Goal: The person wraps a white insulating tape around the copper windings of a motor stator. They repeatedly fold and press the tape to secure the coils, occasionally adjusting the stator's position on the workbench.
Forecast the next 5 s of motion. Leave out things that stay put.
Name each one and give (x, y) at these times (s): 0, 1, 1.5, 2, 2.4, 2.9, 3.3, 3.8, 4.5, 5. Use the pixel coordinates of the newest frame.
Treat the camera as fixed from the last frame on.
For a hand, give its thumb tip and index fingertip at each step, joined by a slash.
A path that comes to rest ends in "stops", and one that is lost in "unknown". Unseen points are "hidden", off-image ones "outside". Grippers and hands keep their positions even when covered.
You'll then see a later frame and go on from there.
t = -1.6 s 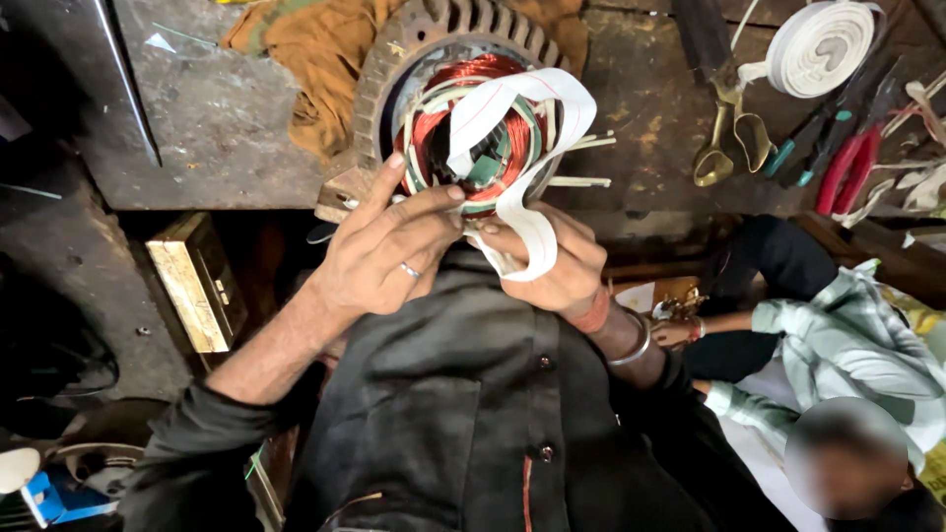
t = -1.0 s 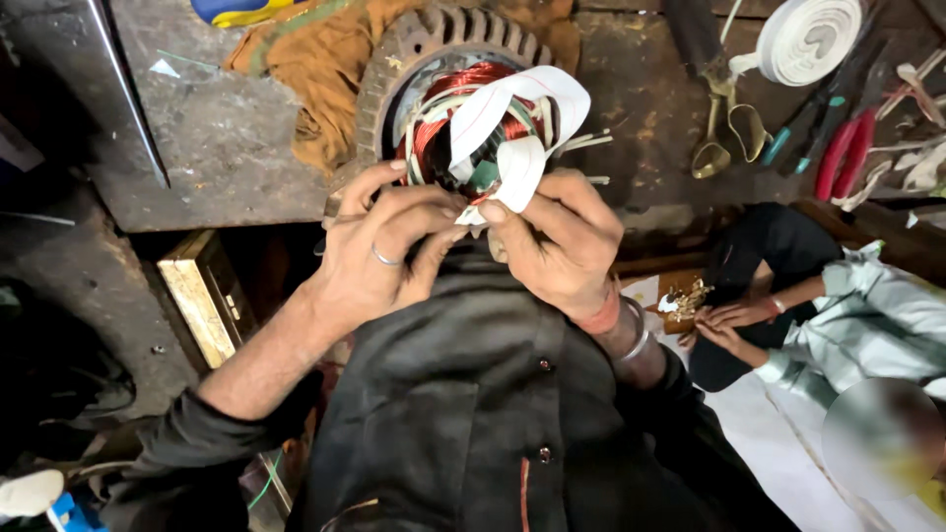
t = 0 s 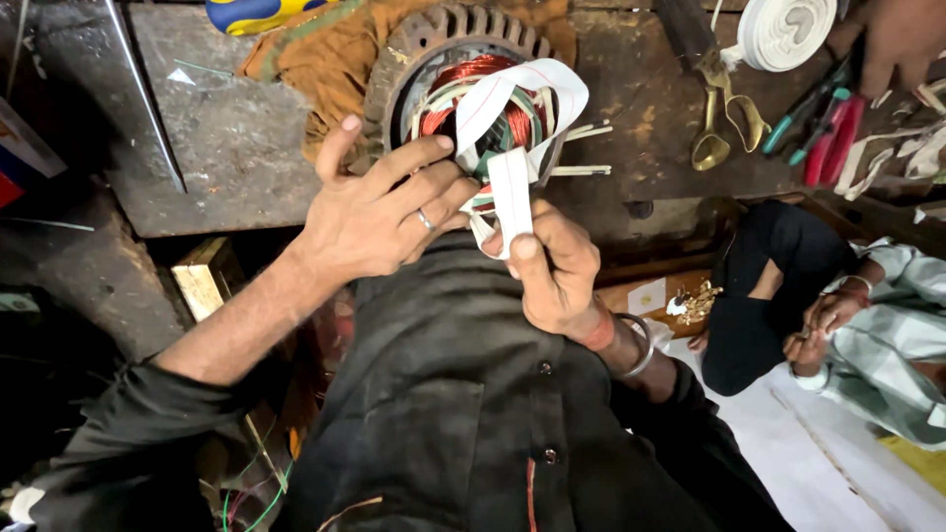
white cloth tape strip: (517, 140) (526, 130) (531, 132) (537, 141) (542, 141) (544, 135) (521, 128) (509, 120) (501, 106) (506, 102)
left hand: (457, 213)/(464, 183) (466, 198)/(461, 169) (455, 229)/(474, 221) (461, 231)/(470, 227) (456, 237)/(465, 225) (451, 222)/(455, 225) (458, 225)/(463, 217) (461, 234)/(484, 200) (445, 245)/(468, 185) (475, 210)/(474, 172)
right hand: (523, 234)/(509, 247) (517, 252)/(515, 261) (534, 244)/(517, 244) (535, 251)/(517, 252) (488, 272)/(497, 234) (499, 233)/(504, 217) (503, 212)/(508, 196) (492, 164)/(511, 153) (487, 145)/(502, 130) (515, 220)/(547, 182)

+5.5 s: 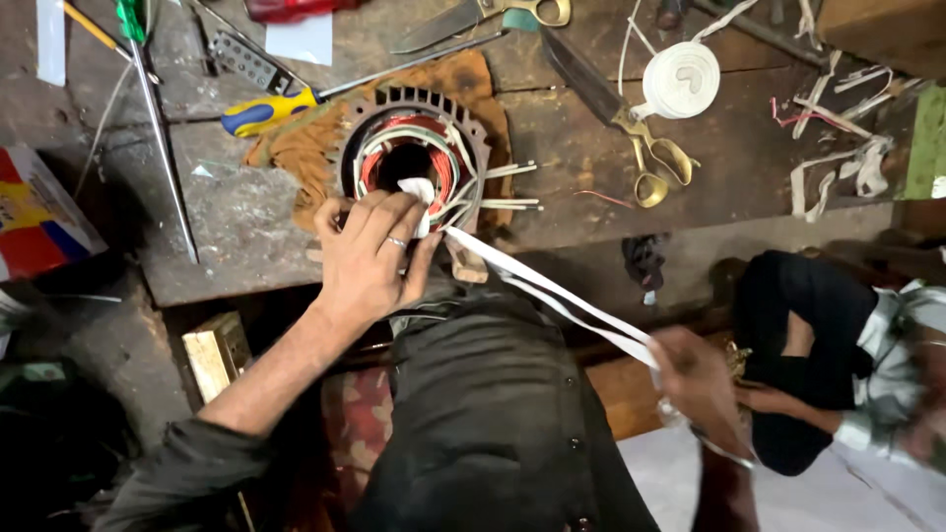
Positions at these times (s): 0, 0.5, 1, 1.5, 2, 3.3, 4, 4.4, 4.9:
white cloth tape strip: (547, 293) (470, 238) (463, 231) (473, 270) (485, 251) (475, 262) (492, 266) (484, 284) (481, 294)
left hand: (433, 233)/(422, 203) (435, 224)/(422, 189) (442, 212)/(425, 176) (442, 211)/(424, 168) (451, 193)/(430, 158) (439, 214)/(425, 184) (440, 218)/(429, 184) (434, 214)/(422, 183) (439, 215)/(423, 175)
right hand: (638, 343)/(638, 339) (485, 278)/(501, 232) (488, 249)/(495, 268) (480, 299)/(503, 296) (510, 194)/(506, 232) (512, 248)/(516, 274) (523, 205)/(518, 249) (513, 254)/(506, 287) (517, 267)/(504, 293)

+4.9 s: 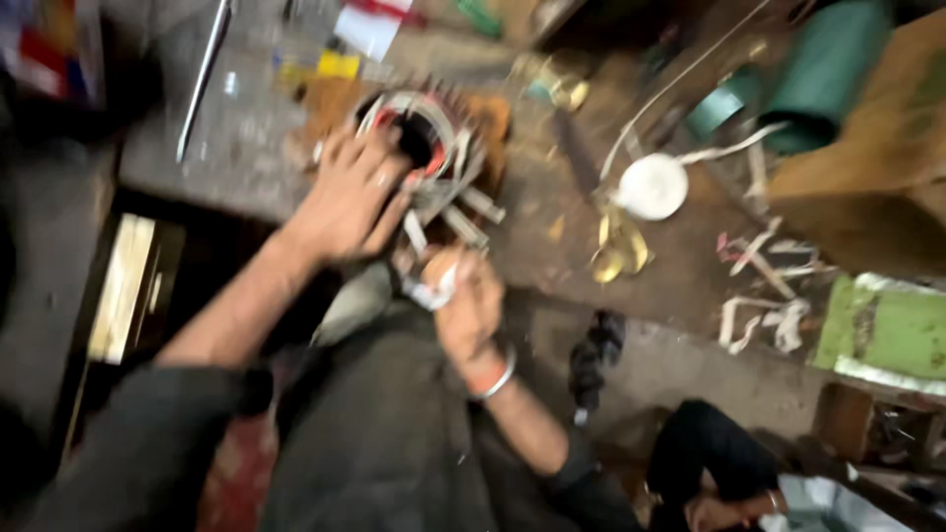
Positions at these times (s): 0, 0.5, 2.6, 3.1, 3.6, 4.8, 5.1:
white cloth tape strip: (426, 273) (414, 269) (505, 386) (507, 276) (455, 262) (485, 246) (485, 283)
left hand: (418, 193)/(419, 154) (403, 208)/(401, 164) (339, 294)/(377, 285) (390, 290)/(392, 276) (419, 248)/(419, 240) (406, 301)/(426, 278) (415, 313)/(424, 288)

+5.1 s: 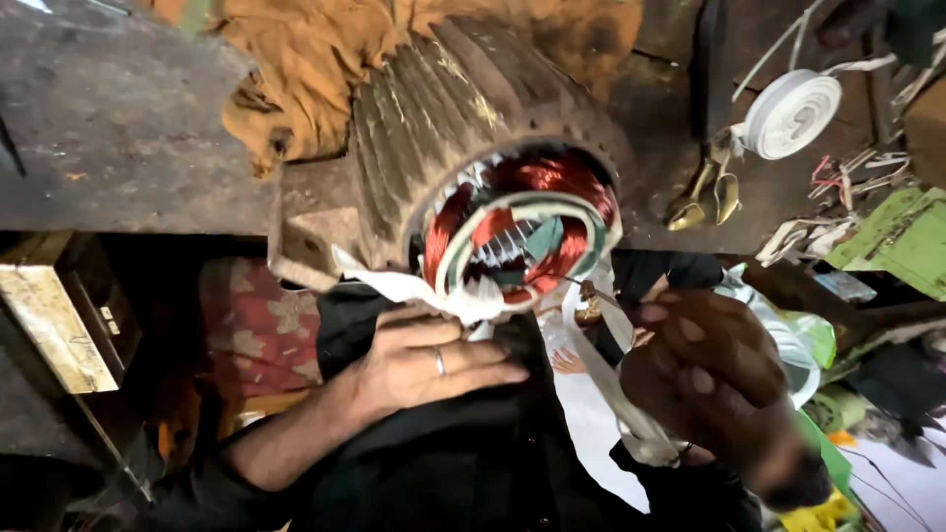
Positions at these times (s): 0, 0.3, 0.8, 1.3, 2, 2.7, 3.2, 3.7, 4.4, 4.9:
white cloth tape strip: (591, 355) (600, 357) (483, 344) (491, 279) (522, 345) (562, 388) (486, 278) (445, 222) (479, 244) (459, 375)
left hand: (499, 375)/(517, 365) (520, 379)/(502, 357) (514, 388)/(513, 360) (535, 365)/(513, 302) (498, 366)/(458, 381) (533, 402)/(534, 371) (487, 335)/(448, 354) (461, 297)/(421, 328) (480, 312)/(438, 307) (426, 289)/(415, 314)
right hand: (616, 345)/(655, 347) (609, 344)/(644, 323) (574, 298)/(587, 283) (536, 246)/(528, 236) (572, 293)/(559, 257) (577, 318)/(558, 277) (541, 277)/(537, 245) (478, 298)/(483, 292) (541, 295)/(555, 278) (553, 463)/(560, 426)

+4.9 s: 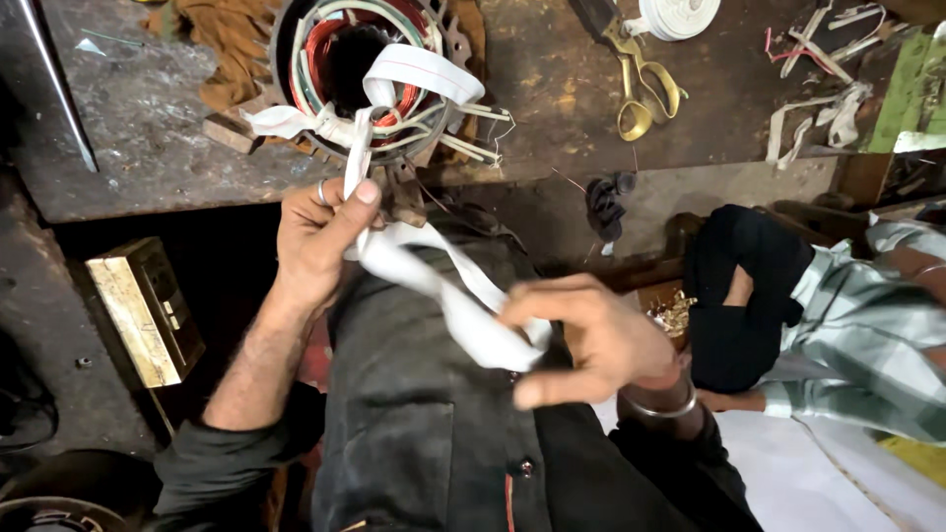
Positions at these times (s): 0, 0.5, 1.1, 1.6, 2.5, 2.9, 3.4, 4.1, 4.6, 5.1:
white cloth tape strip: (406, 259) (366, 135) (490, 174) (404, 173) (363, 124) (430, 107) (457, 91) (448, 97) (453, 107) (445, 101)
left hand: (367, 194)/(372, 227) (360, 174)/(371, 217) (328, 163)/(393, 179) (308, 156)/(388, 183) (392, 211)/(384, 212) (416, 191)/(444, 139) (350, 154)/(359, 131) (356, 178)/(364, 130) (359, 177)/(387, 125) (348, 180)/(373, 136)
right hand: (516, 326)/(514, 288) (422, 185)/(422, 171) (867, 373)/(827, 355) (513, 197)/(508, 181) (436, 140)/(380, 71) (439, 178)/(434, 162) (440, 185)/(444, 168) (416, 202)/(417, 182) stops

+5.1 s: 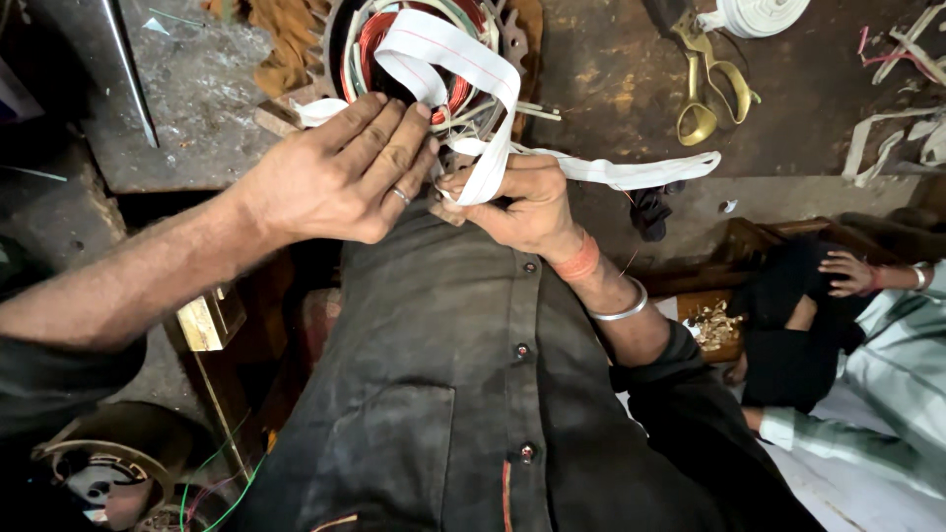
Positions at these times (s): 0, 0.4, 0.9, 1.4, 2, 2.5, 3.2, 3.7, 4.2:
white cloth tape strip: (495, 96) (495, 100) (491, 98) (484, 116) (434, 158) (416, 156) (413, 124) (412, 138) (412, 133)
left hand: (391, 172)/(419, 130) (387, 168)/(418, 129) (393, 170)/(412, 141) (382, 164)/(415, 130) (406, 192)/(417, 171) (392, 172)/(390, 159) (408, 174)/(409, 158) (411, 185)/(410, 162) (409, 184)/(405, 168)
right hand: (457, 199)/(453, 183) (455, 201)/(451, 187) (455, 203)/(451, 189) (453, 203)/(447, 190) (463, 219)/(458, 208) (452, 205)/(453, 202) (473, 153)/(479, 145) (459, 211)/(466, 196) (462, 189)/(467, 176)

